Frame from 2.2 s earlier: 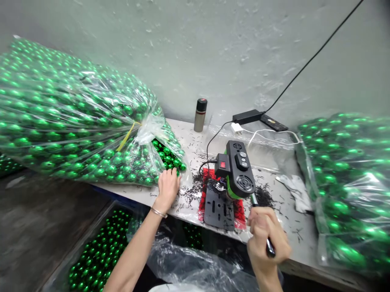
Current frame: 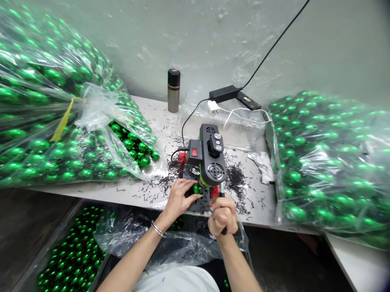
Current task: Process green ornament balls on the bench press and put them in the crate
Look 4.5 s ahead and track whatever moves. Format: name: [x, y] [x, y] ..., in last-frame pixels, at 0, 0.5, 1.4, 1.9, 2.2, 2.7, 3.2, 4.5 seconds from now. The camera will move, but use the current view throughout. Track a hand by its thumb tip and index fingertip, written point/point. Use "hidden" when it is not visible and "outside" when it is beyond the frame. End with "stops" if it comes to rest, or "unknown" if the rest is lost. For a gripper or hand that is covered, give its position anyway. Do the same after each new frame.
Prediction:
green ornament ball: hidden [143, 173] [150, 169] [184, 184] [194, 188] [198, 189] [198, 189] hidden
black press lever handle: [223, 221] [218, 217] [234, 221] [234, 222] [233, 223] [232, 225] [224, 222] [237, 221]
left hand: [200, 193]/[198, 183] [200, 192]/[198, 182] [150, 169]/[154, 164] [188, 185]/[187, 176] [195, 191]/[194, 180] [199, 192]/[197, 182] [199, 192]/[197, 182] [170, 237]/[171, 217]
right hand: [220, 214]/[212, 218] [216, 212]/[210, 217] [228, 204]/[220, 220] [228, 205]/[222, 222] [227, 205]/[221, 222] [224, 207]/[219, 221] [220, 215]/[212, 218] [230, 203]/[222, 219]

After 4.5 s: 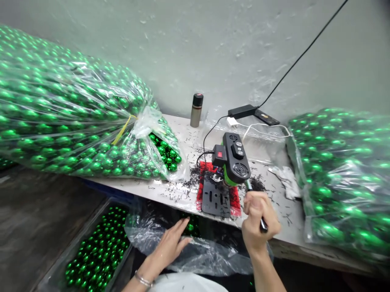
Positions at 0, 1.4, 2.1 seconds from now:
black press lever handle: [260, 217] [263, 195] [263, 195]
clear plastic collecting bag: [192, 247] [198, 251] [180, 261]
left hand: [189, 241]/[190, 221] [152, 224]/[159, 219] [104, 220]/[117, 210]
right hand: [253, 200]/[245, 215] outside outside

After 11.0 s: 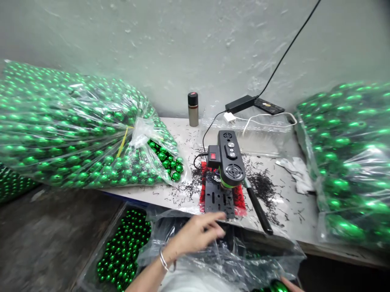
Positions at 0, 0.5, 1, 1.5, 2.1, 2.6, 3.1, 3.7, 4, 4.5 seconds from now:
green ornament ball: [175, 177] [179, 172] [194, 187] [214, 188] [221, 195] [221, 195] [221, 195] [217, 206] [203, 240] hidden
black press lever handle: [259, 210] [259, 210] [259, 210] [259, 210] [259, 210] [247, 222] [246, 222] [262, 218] [256, 219] [255, 220]
left hand: [222, 234]/[227, 215] [181, 177]/[182, 173] [192, 185]/[195, 183] [216, 191]/[213, 184] [224, 200]/[220, 190] [225, 200]/[221, 190] [225, 200]/[221, 190] [221, 214]/[219, 200] [195, 199]/[199, 192] [184, 176]/[185, 167]

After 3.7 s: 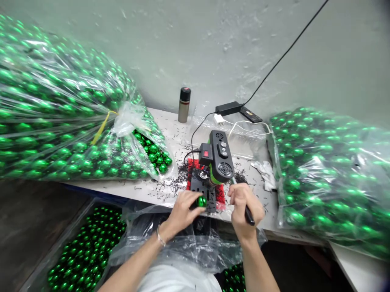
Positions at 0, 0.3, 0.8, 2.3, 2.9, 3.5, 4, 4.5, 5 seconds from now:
green ornament ball: [202, 201] [187, 233] hidden hidden hidden hidden hidden hidden hidden
green ornament ball: hidden [163, 168] [169, 168] [186, 200] [199, 186] [203, 190] stops
black press lever handle: [246, 210] [240, 211] [239, 212] [241, 212] [239, 213] [239, 214] [239, 215] [229, 215] [223, 211]
left hand: [204, 208]/[203, 195] [182, 194]/[185, 187] [170, 171]/[172, 163] [184, 198]/[189, 190] [205, 189]/[201, 181] [206, 194]/[204, 185] [209, 196]/[208, 187] stops
right hand: [237, 193]/[232, 208] [233, 197]/[228, 209] [233, 196]/[226, 208] [231, 193]/[226, 206] [230, 195]/[224, 205] [230, 197]/[224, 204] [230, 197]/[224, 206] [225, 207]/[218, 208] [221, 205]/[217, 208]

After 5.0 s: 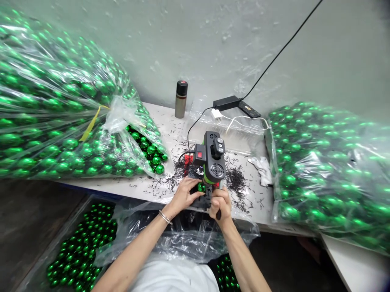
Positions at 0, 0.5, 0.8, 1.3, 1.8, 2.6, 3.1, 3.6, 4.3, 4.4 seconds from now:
green ornament ball: [201, 187] [187, 214] [175, 226] hidden hidden hidden hidden hidden hidden hidden
green ornament ball: hidden hidden hidden hidden [160, 170] [163, 171] [165, 172] [188, 185] [199, 188] [199, 188]
black press lever handle: [218, 208] [240, 203] stops
clear plastic collecting bag: [183, 237] [183, 237] [183, 238] [190, 261] [189, 251] [190, 241] [194, 246] stops
left hand: [204, 193]/[204, 183] [188, 221]/[188, 207] [177, 242]/[176, 218] [178, 279]/outside [177, 255]/[180, 249] [164, 172]/[165, 169] [169, 174]/[169, 167] [191, 184]/[189, 182] [202, 191]/[200, 182] [202, 192]/[200, 183]
right hand: [216, 203]/[212, 206] [223, 196]/[237, 181] [194, 261]/[197, 231] outside outside/[218, 290] [189, 241]/[180, 233] unknown

